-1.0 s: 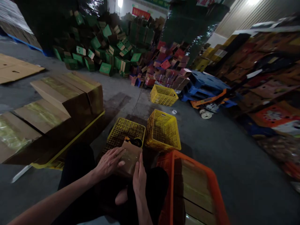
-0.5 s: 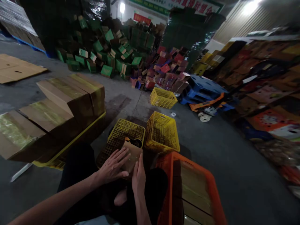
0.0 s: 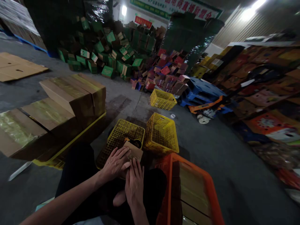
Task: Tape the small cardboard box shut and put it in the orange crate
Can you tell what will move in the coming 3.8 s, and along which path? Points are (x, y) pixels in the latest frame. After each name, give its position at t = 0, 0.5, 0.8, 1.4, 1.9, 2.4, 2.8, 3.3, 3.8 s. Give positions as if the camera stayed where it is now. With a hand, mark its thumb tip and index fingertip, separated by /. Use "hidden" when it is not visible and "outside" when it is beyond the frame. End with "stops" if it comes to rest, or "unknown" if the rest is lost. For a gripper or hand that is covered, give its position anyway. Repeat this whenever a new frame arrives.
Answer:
small brown cardboard box: (131, 159) (130, 159) (130, 158) (130, 160) (132, 165) (134, 170) (128, 165) (121, 163) (121, 163)
left hand: (129, 163)/(132, 152) (121, 172)/(124, 156) (121, 169)/(124, 156) (120, 167)/(122, 153) (121, 164)/(126, 159) (122, 158)/(123, 161) (109, 160)/(110, 156) (108, 166)/(104, 154) (114, 168)/(112, 156)
right hand: (128, 172)/(129, 160) (128, 165)/(128, 154) (127, 158)/(127, 149) (125, 160)/(123, 150) (138, 171)/(140, 159) (143, 172)/(149, 164) (146, 172)/(150, 165) (136, 168)/(139, 161) (130, 166)/(134, 159)

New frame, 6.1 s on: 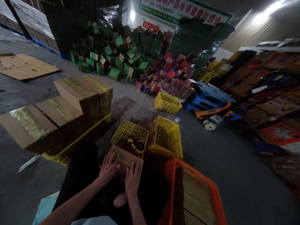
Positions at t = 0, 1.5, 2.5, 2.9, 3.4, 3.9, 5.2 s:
left hand: (117, 164)/(119, 156) (117, 171)/(123, 161) (118, 169)/(121, 159) (117, 170)/(121, 161) (111, 166)/(112, 155) (112, 172)/(116, 163) (114, 164)/(111, 154)
right hand: (128, 169)/(133, 162) (122, 169)/(128, 161) (123, 170)/(129, 162) (123, 171)/(125, 162) (130, 177)/(135, 168) (116, 173)/(120, 164) (132, 177)/(139, 169)

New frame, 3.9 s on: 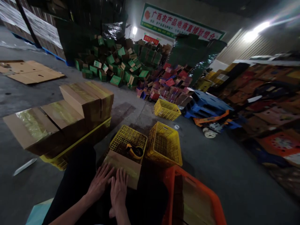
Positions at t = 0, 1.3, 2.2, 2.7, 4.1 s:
left hand: (109, 178)/(114, 168) (111, 170)/(109, 159) (123, 181)/(123, 168) (122, 177)/(125, 166) (109, 168)/(109, 157)
right hand: (113, 179)/(117, 169) (129, 184)/(137, 176) (130, 185)/(136, 176) (130, 185)/(136, 176) (120, 176)/(127, 167)

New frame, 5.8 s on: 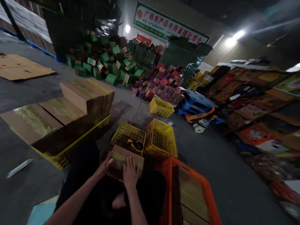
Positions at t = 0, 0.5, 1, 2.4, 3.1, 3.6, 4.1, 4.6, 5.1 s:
small brown cardboard box: (125, 164) (127, 163) (125, 164) (126, 164) (125, 164) (126, 164) (123, 162) (130, 163) (135, 165)
left hand: (112, 159)/(112, 151) (121, 164)/(115, 152) (137, 174)/(136, 164) (110, 154)/(113, 151) (112, 157)/(111, 151) (114, 163)/(110, 151) (125, 176)/(126, 159) (142, 181)/(143, 162) (147, 183)/(149, 165)
right hand: (125, 165)/(128, 157) (138, 169)/(142, 162) (138, 169)/(141, 162) (109, 160)/(112, 151) (140, 170)/(143, 164) (142, 169)/(141, 165) (139, 167)/(134, 165) (141, 168)/(138, 161) (146, 167)/(144, 158)

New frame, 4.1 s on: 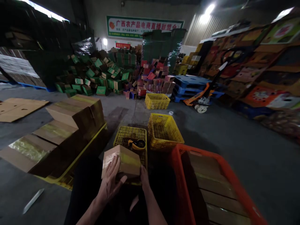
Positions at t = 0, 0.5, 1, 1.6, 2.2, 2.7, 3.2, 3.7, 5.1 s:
small brown cardboard box: (122, 162) (127, 160) (131, 161) (127, 161) (128, 159) (131, 162) (132, 160) (129, 161) (126, 161)
left hand: (124, 174)/(120, 157) (142, 174)/(137, 155) (146, 175)/(144, 157) (135, 170)/(133, 154) (143, 166)/(138, 149) (118, 170)/(114, 156) (130, 173)/(124, 156) (123, 169)/(121, 155) (137, 165)/(134, 149)
right hand: (141, 163)/(137, 163) (140, 163)/(138, 157) (143, 160)/(141, 151) (136, 159)/(136, 151) (138, 158)/(139, 150) (141, 159)/(141, 151) (141, 158)/(142, 151) (138, 161)/(139, 151) (134, 163)/(136, 152)

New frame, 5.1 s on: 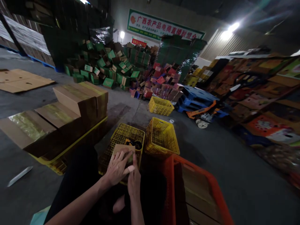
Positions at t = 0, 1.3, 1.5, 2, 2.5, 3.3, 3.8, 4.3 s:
left hand: (134, 167)/(133, 151) (125, 175)/(129, 161) (125, 175)/(129, 161) (125, 175)/(129, 162) (129, 172)/(130, 158) (131, 170)/(134, 153) (121, 173)/(123, 155) (121, 171)/(120, 155)
right hand: (132, 165)/(135, 154) (134, 160)/(133, 153) (135, 160)/(132, 155) (135, 158)/(134, 154) (136, 158)/(137, 151) (137, 160)/(136, 153) (140, 161)/(138, 154) (138, 160)/(135, 153)

